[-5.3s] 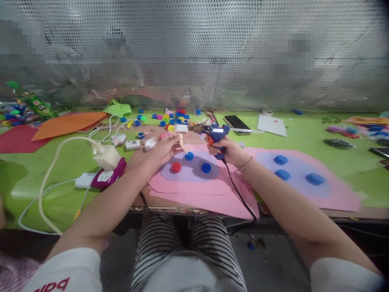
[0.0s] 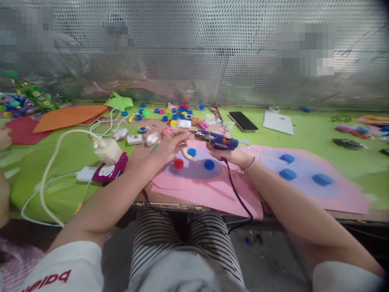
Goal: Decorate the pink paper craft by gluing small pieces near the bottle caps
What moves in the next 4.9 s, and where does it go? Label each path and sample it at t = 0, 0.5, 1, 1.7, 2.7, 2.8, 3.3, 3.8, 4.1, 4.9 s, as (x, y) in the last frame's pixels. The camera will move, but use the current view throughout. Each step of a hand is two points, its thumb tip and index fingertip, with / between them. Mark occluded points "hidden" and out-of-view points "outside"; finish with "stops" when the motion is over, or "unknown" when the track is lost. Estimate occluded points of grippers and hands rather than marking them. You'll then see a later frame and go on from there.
blue hot glue gun: (221, 141) (221, 141) (224, 137) (230, 130) (245, 123) (243, 121) (240, 124) (238, 125) stops
left hand: (190, 135)/(187, 135) (189, 134)/(186, 135) (188, 134)/(185, 134) (183, 131)/(181, 131) (104, 211)/(109, 216) (91, 222)/(96, 230) (78, 238)/(74, 242) (109, 233)/(92, 230) (79, 268)/(83, 262) (185, 148)/(179, 151)

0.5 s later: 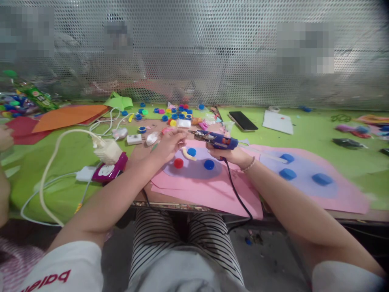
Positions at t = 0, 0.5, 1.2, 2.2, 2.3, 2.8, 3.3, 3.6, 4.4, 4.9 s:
blue hot glue gun: (221, 141) (224, 137) (230, 130) (245, 123) (243, 121) (239, 124) (237, 124) (238, 125) (236, 126) (234, 129)
left hand: (189, 134)/(186, 134) (188, 134)/(185, 134) (183, 131)/(181, 131) (103, 211)/(108, 216) (91, 222)/(96, 229) (77, 238)/(73, 242) (108, 233)/(92, 230) (78, 268)/(83, 261) (184, 147)/(179, 150) (196, 163)/(197, 153)

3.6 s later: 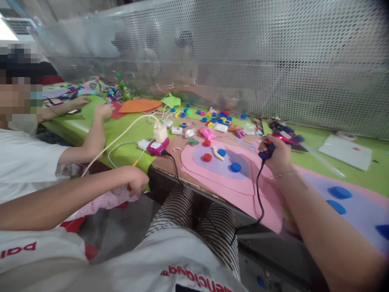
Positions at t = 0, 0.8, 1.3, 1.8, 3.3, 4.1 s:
blue hot glue gun: (278, 136) (276, 136) (273, 139) (270, 138) (256, 143) (255, 143)
curved cream-colored strip: (217, 155) (217, 155) (219, 155) hidden (215, 139) (219, 143)
left hand: (131, 196)/(135, 192) (217, 146)/(211, 147) (224, 161)/(228, 153) (223, 159)/(222, 160) (217, 131)/(216, 130) (220, 135)/(220, 134)
right hand: (265, 137)/(269, 140) (261, 138)/(262, 140) (259, 138)/(260, 142) (256, 140)/(259, 142) (243, 147)/(243, 152) (239, 145)/(246, 154)

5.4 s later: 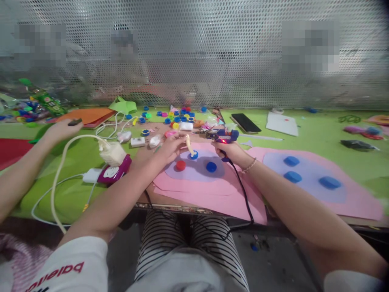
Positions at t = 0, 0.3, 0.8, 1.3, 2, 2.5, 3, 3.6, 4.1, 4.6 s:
curved cream-colored strip: (190, 146) (189, 146) (189, 146) (188, 145) (189, 145) (189, 145) (190, 146) (188, 142) (187, 141) (187, 139)

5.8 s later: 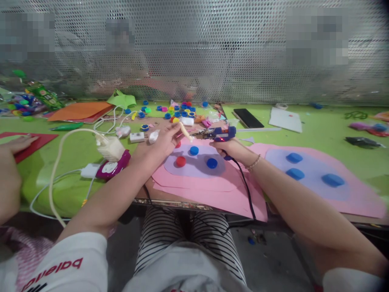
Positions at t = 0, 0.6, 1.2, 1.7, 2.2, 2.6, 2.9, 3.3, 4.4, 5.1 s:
blue hot glue gun: (222, 134) (224, 132) (224, 133) (224, 132) (222, 133) (222, 134) (221, 135) (231, 128) stops
left hand: (181, 124)/(180, 124) (180, 123)/(179, 122) (180, 122)/(179, 122) (180, 123)/(180, 124) (180, 123)/(179, 123) (178, 122)/(178, 122) (178, 120)/(177, 121) (193, 135)/(194, 133) (199, 157)/(200, 158) (198, 156)/(199, 157)
right hand: (209, 145)/(220, 150) (210, 141)/(219, 145) (210, 143)/(216, 148) (208, 142)/(218, 147) (209, 144)/(220, 147) (209, 145)/(219, 148) (210, 144)/(218, 149) (216, 136)/(223, 139) stops

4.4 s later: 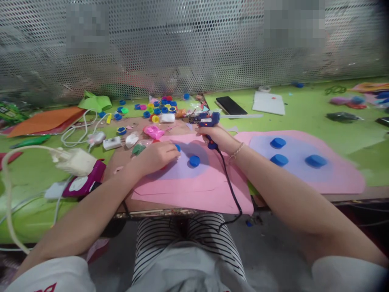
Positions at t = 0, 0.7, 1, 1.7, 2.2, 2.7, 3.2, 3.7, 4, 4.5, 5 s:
left hand: (177, 157)/(180, 158) (178, 156)/(180, 157) (178, 156)/(180, 157) (179, 156)/(178, 157) (179, 155)/(179, 156) (176, 160)/(181, 149) (168, 158)/(164, 154) (173, 156)/(167, 152) (173, 155)/(168, 151) (176, 158)/(169, 152) (178, 157)/(170, 151)

